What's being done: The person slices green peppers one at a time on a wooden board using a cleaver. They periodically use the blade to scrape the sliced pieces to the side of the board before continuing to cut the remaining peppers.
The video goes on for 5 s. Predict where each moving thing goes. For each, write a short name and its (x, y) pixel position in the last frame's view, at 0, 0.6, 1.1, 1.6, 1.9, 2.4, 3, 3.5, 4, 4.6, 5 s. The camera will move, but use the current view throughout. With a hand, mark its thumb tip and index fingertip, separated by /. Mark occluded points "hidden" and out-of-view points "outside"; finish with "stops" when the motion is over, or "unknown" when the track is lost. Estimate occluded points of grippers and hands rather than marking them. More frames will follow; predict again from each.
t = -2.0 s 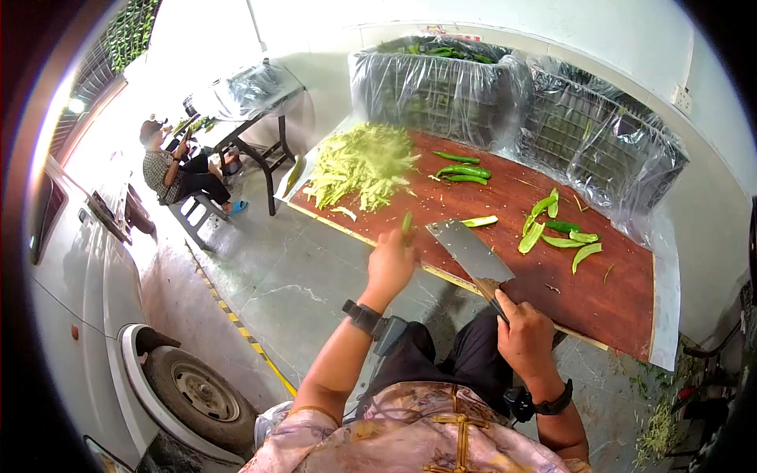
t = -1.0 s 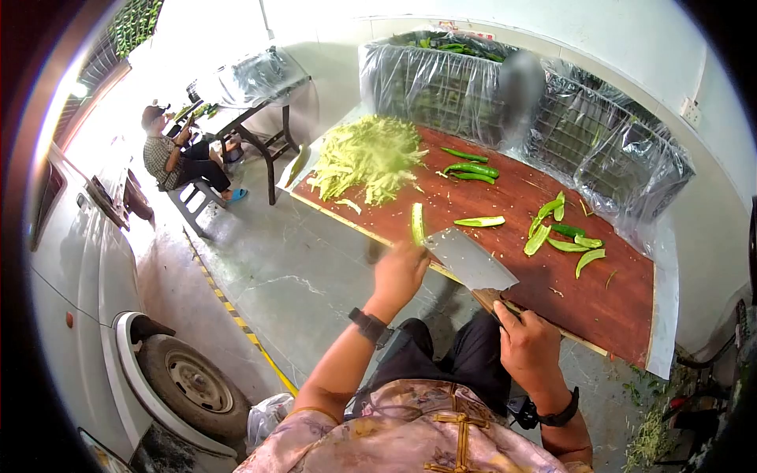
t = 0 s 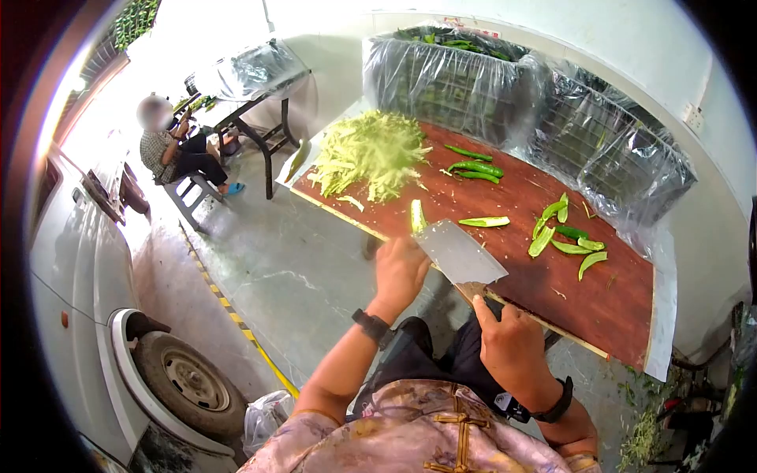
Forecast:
steel cleaver with black handle: (466, 259) (458, 249) (452, 240) (461, 217) (485, 238) (488, 249) (481, 255) (491, 264) (499, 272) (493, 273) (483, 266)
green pepper half: (418, 220) (415, 219) (417, 216) (420, 221) (421, 225) (420, 217) (425, 228) (424, 226) (427, 235) (429, 238) (425, 232)
left hand: (426, 259)/(427, 252) (429, 257)/(429, 248) (429, 254)/(429, 249) (427, 254)/(430, 242) (412, 239)/(422, 221) (423, 223)/(417, 222) (431, 255)/(432, 242) (434, 250)/(427, 237) (429, 242)/(430, 230) (425, 242)/(432, 230) (416, 228)/(422, 221)
right hand: (489, 324)/(479, 296) (476, 312)/(466, 285) (469, 299)/(461, 276) (479, 265)/(476, 238) (506, 298)/(506, 271) (507, 310)/(508, 284) (504, 316)/(502, 290) (518, 324)/(507, 299) (533, 336)/(519, 309) (526, 341)/(513, 315) (511, 330)/(502, 306)

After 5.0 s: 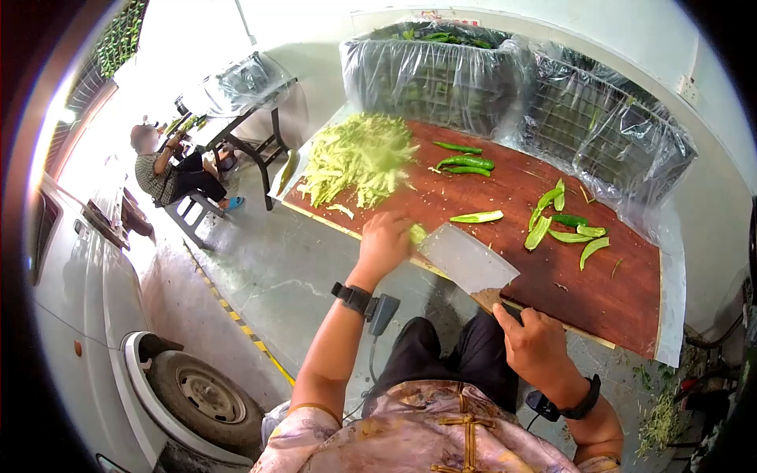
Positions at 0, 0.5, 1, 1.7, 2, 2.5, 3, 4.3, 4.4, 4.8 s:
steel cleaver with black handle: (474, 266) (469, 266) (452, 252) (444, 248) (442, 243) (438, 237) (431, 235) (555, 228) (565, 228) (554, 249)
green pepper half: (416, 234) (413, 233) (409, 229) (403, 227) (402, 225) hidden hidden hidden (509, 201) (564, 241)
green pepper half: (477, 216) (477, 216) (477, 216) (477, 216) (477, 216) (477, 216) (477, 216) (477, 216) (503, 220) (480, 217)
pale pepper pith strips: hidden hidden hidden (412, 212) (409, 209) (401, 216) (398, 211) (440, 180) stops
left hand: (406, 231)/(412, 223) (398, 233)/(406, 219) (391, 233)/(406, 211) (394, 233)/(403, 209) (389, 233)/(402, 208) (422, 274)/(424, 251) (426, 274)/(426, 256) (456, 224)/(462, 209) (489, 222)/(501, 203) (472, 233)/(466, 232)
right hand: (509, 329)/(497, 306) (505, 334)/(491, 307) (481, 316)/(469, 292) (469, 306)/(457, 281) (466, 299)/(456, 275) (468, 290)/(457, 263) (455, 285)/(446, 262) (569, 300)/(577, 276) (575, 303)/(584, 279) (565, 321)/(575, 298)

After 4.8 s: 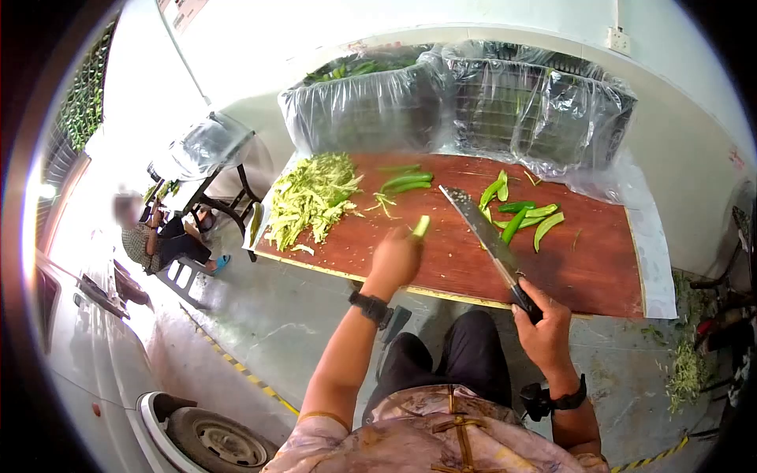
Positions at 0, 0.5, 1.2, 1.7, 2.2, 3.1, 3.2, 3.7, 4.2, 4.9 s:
steel cleaver with black handle: (487, 239) (436, 271) (431, 277) (418, 270) (414, 263) (398, 260) (399, 262) (394, 234) (409, 249) (435, 257)
green pepper half: (421, 227) (378, 250) (383, 256) (370, 253) (368, 253) (365, 250) (365, 251) (374, 258) (380, 263) (372, 236)
left hand: (418, 244)/(414, 244) (386, 272)/(384, 262) (390, 280)/(387, 274) (386, 275)/(384, 274) (384, 274)/(383, 274) (384, 279)/(383, 277) (385, 276)/(383, 274) (385, 276)/(384, 267) (367, 239)/(360, 224) (363, 256)/(362, 250)
right hand: (517, 304)/(521, 280) (469, 327)/(463, 302) (468, 335)/(453, 311) (456, 327)/(440, 302) (447, 318)/(433, 297) (434, 309)/(417, 287) (435, 311)/(418, 289) (423, 273)/(411, 253) (452, 299)/(433, 278) (474, 309)/(461, 288)

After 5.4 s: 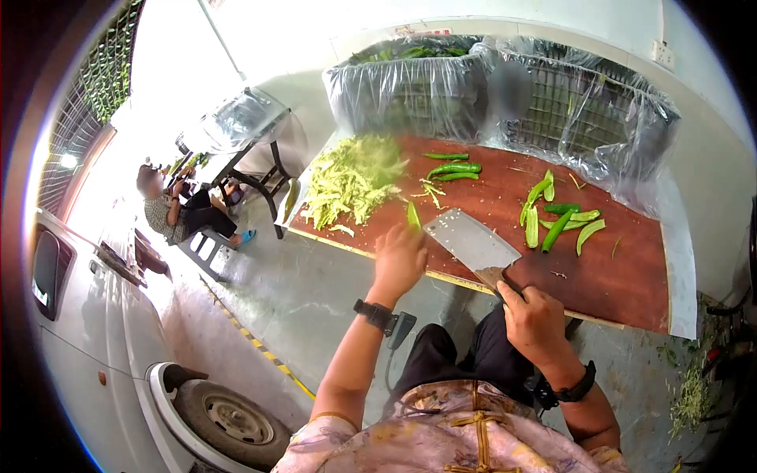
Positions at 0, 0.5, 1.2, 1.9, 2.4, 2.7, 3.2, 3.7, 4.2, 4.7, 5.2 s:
steel cleaver with black handle: (479, 248) (458, 237) (438, 194) (571, 205) (591, 211) (589, 203) (587, 200) (540, 199) (479, 249) (478, 262) (479, 266)
green pepper half: (413, 218) (406, 222) (398, 223) (524, 171) (554, 208) stops
slender green pepper: (458, 176) (458, 176) (458, 176) (458, 176) (458, 176) (472, 176) (484, 237) (433, 223) (437, 243) stops
pale pepper pith strips: (431, 192) (431, 192) hidden hidden (400, 163) hidden hidden hidden hidden hidden hidden
left hand: (424, 246)/(421, 230) (426, 248)/(423, 241) (421, 238)/(421, 225) (473, 170)/(476, 152) (421, 182)/(417, 177) (473, 176)/(470, 171) (484, 242)/(487, 229) (434, 230)/(430, 221) (435, 246)/(434, 243) (433, 254)/(440, 239) (432, 257)/(435, 238)
right hand: (509, 307)/(500, 283) (485, 291)/(473, 266) (473, 249)/(465, 226) (566, 268)/(580, 249) (575, 268)/(587, 250) (572, 272)/(586, 253) (572, 269)/(585, 250) (560, 262)/(552, 248) (512, 292)/(500, 287) (505, 306)/(496, 310) (502, 312)/(493, 315)

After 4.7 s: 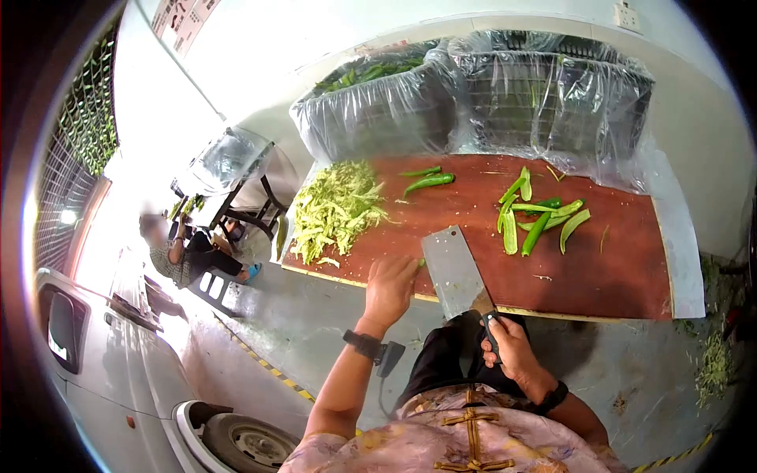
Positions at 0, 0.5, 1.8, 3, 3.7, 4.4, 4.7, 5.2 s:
steel cleaver with black handle: (457, 278) (458, 282) (446, 282) (420, 269) (409, 265) (408, 271) (404, 266) (404, 258)
slender green pepper: (418, 263) (419, 262) (409, 266) (406, 266) (400, 269) (402, 275) (399, 273) (368, 243)
left hand: (412, 276)/(416, 261) (412, 278)/(413, 259) (401, 279)/(397, 255) (399, 281)/(391, 257) (383, 276)/(383, 266) (384, 271)/(383, 268) (386, 272)/(385, 266) (367, 240)/(371, 236)
right hand: (490, 317)/(481, 322) (487, 323)/(479, 328) (473, 325)/(469, 327) (438, 313)/(439, 319) (431, 305)/(432, 311) (430, 314)/(432, 320) (424, 308)/(427, 314) (432, 295)/(434, 299)

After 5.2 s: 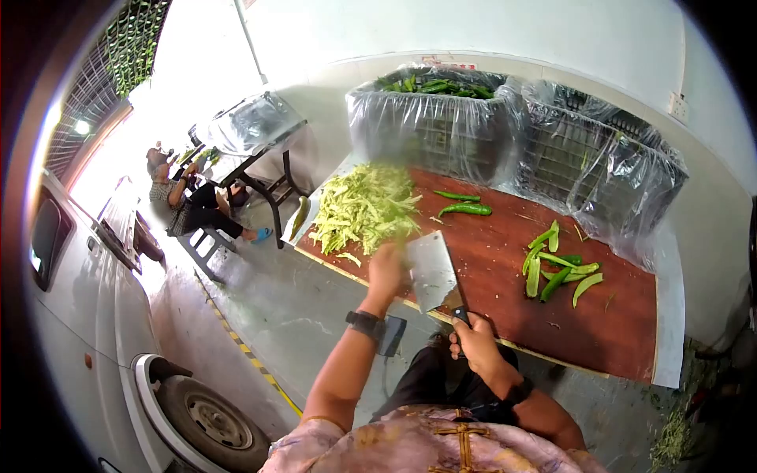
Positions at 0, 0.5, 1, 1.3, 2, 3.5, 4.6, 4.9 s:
steel cleaver with black handle: (434, 276) (463, 279) (478, 285) (488, 292) (484, 297) (487, 278) (481, 292) (464, 293)
slender green pepper: (400, 252) (397, 254) (403, 259) (401, 261) (404, 267) (392, 261) (400, 261) (402, 261)
green pepper half: hidden (427, 283) (427, 283) (419, 268) (421, 272) (439, 278) hidden hidden
left hand: (398, 248)/(402, 245) (395, 269)/(399, 262) (417, 286)/(417, 276) (432, 281)/(430, 273) (433, 298)/(432, 290) (425, 275)/(425, 269) (413, 292)/(414, 281) (413, 292)/(413, 280)
right hand: (451, 317)/(452, 322) (509, 325)/(502, 299) (523, 336)/(512, 313) (530, 344)/(517, 322) (518, 342)/(501, 324) (516, 328)/(510, 308) (510, 344)/(503, 322) (498, 342)/(487, 321)

